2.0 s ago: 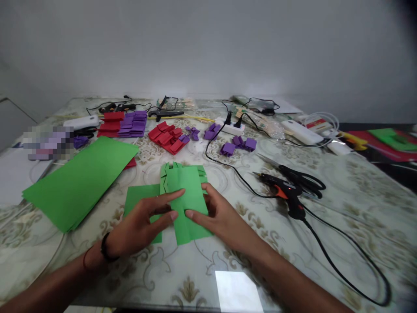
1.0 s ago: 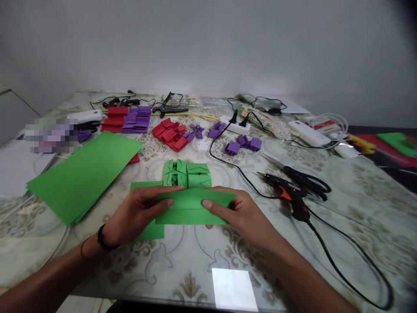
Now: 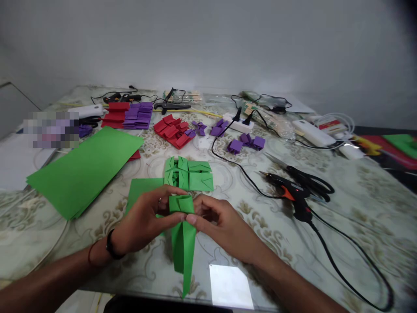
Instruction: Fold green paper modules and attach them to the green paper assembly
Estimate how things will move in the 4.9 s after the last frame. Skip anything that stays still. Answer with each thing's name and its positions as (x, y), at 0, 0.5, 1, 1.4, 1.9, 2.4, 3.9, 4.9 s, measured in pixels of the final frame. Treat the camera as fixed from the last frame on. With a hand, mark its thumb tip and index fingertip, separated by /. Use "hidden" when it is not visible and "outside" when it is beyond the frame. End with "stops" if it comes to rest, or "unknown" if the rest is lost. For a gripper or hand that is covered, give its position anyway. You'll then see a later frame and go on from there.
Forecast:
creased green paper sheet: (184, 237) (183, 245) (183, 247) (181, 230) (181, 224) (180, 221) (176, 208) (179, 222)
left hand: (188, 212)/(187, 196) (189, 214)/(181, 225) (189, 213)/(179, 226) unknown
right hand: (180, 221)/(194, 221) (179, 219)/(199, 229) (181, 213)/(197, 224) (177, 223)/(195, 228) (178, 222)/(193, 230) (179, 222)/(198, 231) (176, 222)/(200, 232) (179, 216)/(189, 222)

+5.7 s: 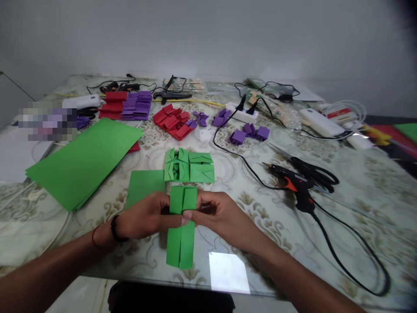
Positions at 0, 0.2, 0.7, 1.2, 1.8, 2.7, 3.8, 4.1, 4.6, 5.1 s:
creased green paper sheet: (182, 228) (181, 234) (180, 236) (179, 236) (185, 232) (188, 216) (172, 197) (186, 212) (178, 206) (182, 204)
left hand: (190, 220)/(187, 230) (190, 228)/(177, 236) (188, 229)/(163, 228) (187, 229)/(172, 237) (188, 204)/(169, 214) (181, 200)/(163, 208) (170, 182)/(167, 185) (182, 197)/(180, 202) (175, 191)/(173, 195) (177, 191)/(175, 195)
right hand: (177, 215)/(195, 218) (180, 209)/(198, 216) (185, 202)/(200, 220) (190, 196)/(199, 216) (180, 208)/(197, 222) (182, 205)/(190, 213) (197, 197)/(200, 204) (192, 202)/(193, 206) (203, 208)/(203, 208) (204, 196)/(203, 197)

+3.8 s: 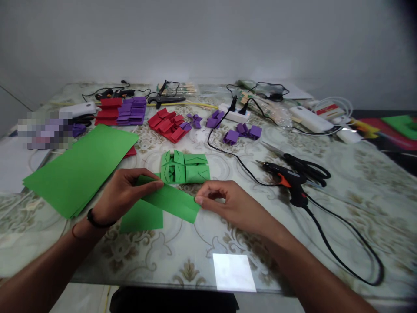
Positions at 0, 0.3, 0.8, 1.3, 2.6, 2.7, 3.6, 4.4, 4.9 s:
creased green paper sheet: (168, 199) (183, 214) (175, 208) (178, 206) (188, 208) (184, 203) (175, 198) (180, 203) (179, 211)
left hand: (166, 185)/(163, 187) (178, 199)/(176, 204) (171, 194)/(170, 198) (173, 193)/(172, 198) (164, 191)/(160, 194) (162, 188)/(157, 192) (178, 198)/(165, 212) (186, 206)/(183, 218) (188, 211)/(181, 224)
right hand: (192, 198)/(196, 205) (187, 203)/(189, 207) (199, 209)/(199, 208) (199, 197)/(198, 198) (195, 198)/(197, 204) (197, 194)/(200, 200) (186, 197)/(195, 200) (178, 210)/(192, 217) (186, 213)/(195, 219)

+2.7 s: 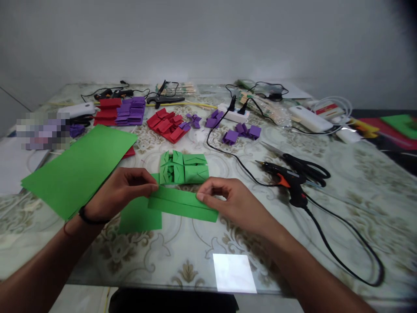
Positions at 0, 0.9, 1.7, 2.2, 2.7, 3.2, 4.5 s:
creased green paper sheet: (182, 203) (174, 199) (178, 203) (177, 211) (173, 203) (180, 213) (177, 215)
left hand: (160, 188)/(156, 192) (176, 199)/(163, 213) (184, 206)/(181, 219) (186, 212)/(180, 225) (180, 194)/(165, 213) (184, 208)/(178, 219) (182, 206)/(176, 207)
right hand: (196, 195)/(198, 201) (185, 198)/(194, 201) (176, 211)/(191, 218) (184, 213)/(194, 220) (186, 197)/(196, 204) (177, 206)/(190, 208) (178, 203)/(185, 205)

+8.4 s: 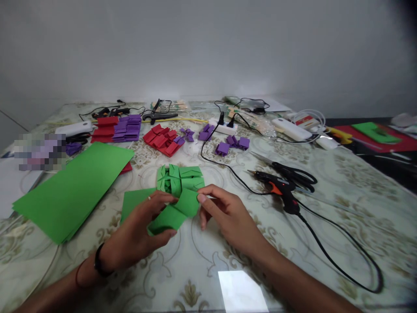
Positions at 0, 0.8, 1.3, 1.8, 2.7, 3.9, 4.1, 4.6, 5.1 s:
creased green paper sheet: (176, 211) (187, 224) (176, 222) (173, 238) (171, 235) (185, 208) (183, 215) (176, 226) (183, 243)
left hand: (175, 228)/(176, 202) (183, 216)/(170, 235) (173, 210)/(172, 202) (164, 211)/(169, 189) (160, 212)/(160, 200) (165, 217)/(178, 193) (166, 214)/(178, 200) (167, 203)/(156, 214) (158, 205)/(170, 210)
right hand: (194, 195)/(192, 202) (182, 211)/(190, 198) (188, 206)/(196, 221) (182, 214)/(183, 219) (183, 219)/(197, 233) (184, 215)/(188, 220) (185, 218)/(188, 223) (184, 209)/(186, 208) (198, 208)/(187, 209)

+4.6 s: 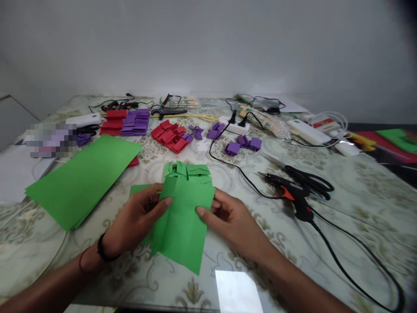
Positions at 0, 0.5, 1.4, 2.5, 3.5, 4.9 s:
creased green paper sheet: (183, 223) (190, 241) (181, 227) (182, 244) (176, 232) (182, 264)
left hand: (175, 199)/(163, 209) (167, 200)/(178, 206) (179, 207)/(175, 196) (183, 218)/(157, 225) (179, 210)/(168, 225) (189, 241)/(165, 242)
right hand: (193, 206)/(193, 206) (208, 207)/(195, 207) (194, 212)/(191, 197) (181, 220)/(193, 226) (186, 218)/(200, 230) (178, 225)/(190, 231)

